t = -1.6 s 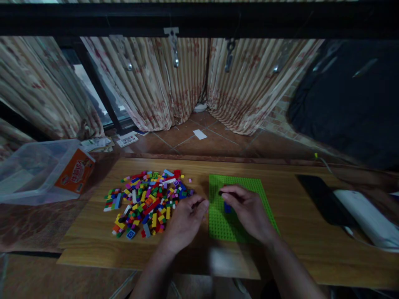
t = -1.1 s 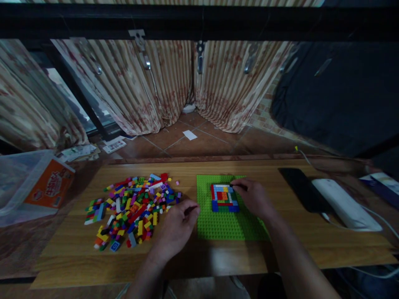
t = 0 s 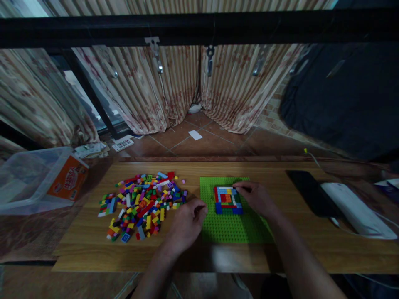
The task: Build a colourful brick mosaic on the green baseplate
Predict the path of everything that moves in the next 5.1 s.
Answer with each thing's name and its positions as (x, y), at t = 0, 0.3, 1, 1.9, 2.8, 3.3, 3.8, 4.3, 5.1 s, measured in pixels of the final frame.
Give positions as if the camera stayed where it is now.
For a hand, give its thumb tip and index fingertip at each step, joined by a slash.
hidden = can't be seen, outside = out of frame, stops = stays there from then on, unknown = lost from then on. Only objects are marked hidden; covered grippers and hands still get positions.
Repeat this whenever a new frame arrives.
small dark brick: hidden hidden hidden (173, 192) (242, 186) (240, 188) stops
left hand: (204, 209)/(209, 213) (206, 208)/(210, 212) (223, 236)/(223, 220) unknown
right hand: (237, 187)/(232, 187) (242, 181)/(237, 182) (234, 186)/(233, 189) (175, 196)/(173, 192) (241, 180)/(242, 180) (242, 187)/(241, 188) stops

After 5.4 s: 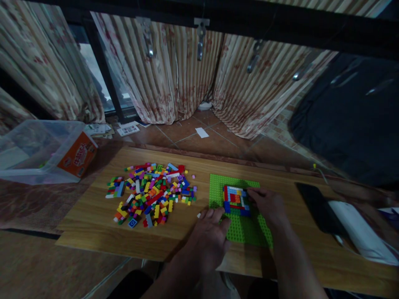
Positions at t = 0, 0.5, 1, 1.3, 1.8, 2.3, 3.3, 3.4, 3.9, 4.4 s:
long yellow brick: (170, 206) (170, 206) (170, 206) (170, 206) (170, 206) (176, 212) (257, 185) (259, 188) (247, 197) (246, 197)
left hand: (231, 241)/(232, 227) (230, 241)/(231, 229) (230, 218)/(235, 216) (196, 192)/(203, 188) (141, 175)/(144, 176) (137, 174)/(140, 176) (197, 184)/(196, 182) (202, 185)/(201, 184) (223, 201)/(224, 202) (222, 201)/(224, 202)
right hand: (248, 190)/(246, 191) (248, 191)/(246, 192) (246, 185)/(244, 186) (201, 204)/(198, 201) (171, 214)/(166, 206) (177, 217)/(173, 209) (256, 187)/(251, 185) (259, 190)/(255, 189) (249, 199)/(242, 196) (247, 199)/(243, 193)

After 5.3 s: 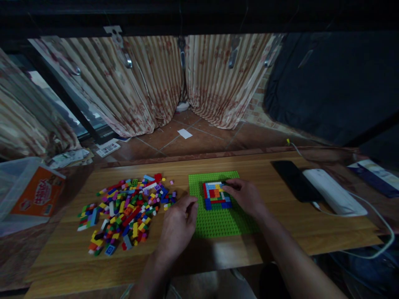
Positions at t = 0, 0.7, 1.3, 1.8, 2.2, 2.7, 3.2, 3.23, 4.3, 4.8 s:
long grey brick: (127, 242) (127, 242) (127, 242) (127, 242) (127, 242) (125, 243) (136, 223) (139, 220) (229, 191) (225, 194)
left hand: (196, 204)/(202, 204) (187, 201)/(192, 198) (98, 193)/(112, 190) (71, 209)/(73, 208) (68, 212)/(67, 210) (71, 213)/(68, 210) (88, 206)/(85, 202) (92, 204)/(91, 200) (204, 201)/(204, 195) (213, 209)/(214, 195)
right hand: (224, 186)/(224, 184) (239, 173)/(237, 179) (196, 203)/(194, 201) (142, 262)/(131, 261) (136, 246)/(127, 233) (128, 250)/(123, 240) (140, 227)/(136, 227) (143, 224)/(139, 223) (233, 194)/(230, 191) (229, 197)/(226, 193)

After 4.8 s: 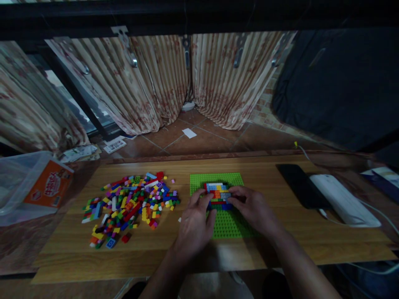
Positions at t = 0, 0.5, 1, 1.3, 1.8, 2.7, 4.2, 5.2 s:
left hand: (212, 210)/(214, 195) (221, 218)/(222, 196) (221, 216)/(222, 196) (221, 214)/(222, 196) (221, 215)/(222, 195) (193, 199)/(193, 185) (145, 220)/(144, 214) (209, 210)/(215, 208)
right hand: (229, 198)/(226, 195) (230, 196)/(228, 193) (231, 193)/(229, 193) (230, 192)/(228, 193) (231, 188)/(230, 192) (204, 200)/(209, 181) (204, 201)/(212, 182) (212, 209)/(206, 205)

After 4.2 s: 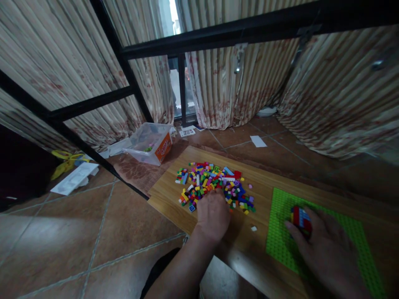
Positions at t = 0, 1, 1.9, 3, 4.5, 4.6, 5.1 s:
long yellow brick: hidden (307, 235) (301, 226) (302, 226) stops
left hand: (222, 204)/(221, 198) (306, 239)/(318, 242) (289, 227)/(298, 218) (295, 228)/(300, 229) (241, 190)/(247, 182) (228, 183)/(232, 175) (176, 171)/(173, 166)
right hand: (289, 223)/(303, 208) (316, 241)/(299, 231) (310, 232)/(303, 222) (318, 234)/(306, 234) (308, 237)/(297, 225) (301, 236)/(292, 226) (283, 233)/(278, 223)

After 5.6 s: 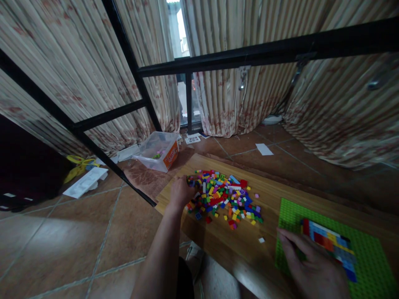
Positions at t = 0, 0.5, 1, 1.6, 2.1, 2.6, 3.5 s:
long light blue brick: (190, 184) (204, 182) (274, 214) (268, 215) (264, 214) (265, 212) (266, 212)
left hand: (193, 188)/(190, 180) (206, 187)/(205, 178) (280, 219)/(277, 213) (286, 224)/(278, 230) (284, 222)/(277, 225) (280, 220)/(274, 223) (268, 212)/(268, 213)
right hand: (284, 243)/(277, 235) (282, 237)/(276, 231) (288, 218)/(277, 214) (286, 217)/(278, 229) (281, 214)/(275, 225) (292, 213)/(275, 220) unknown

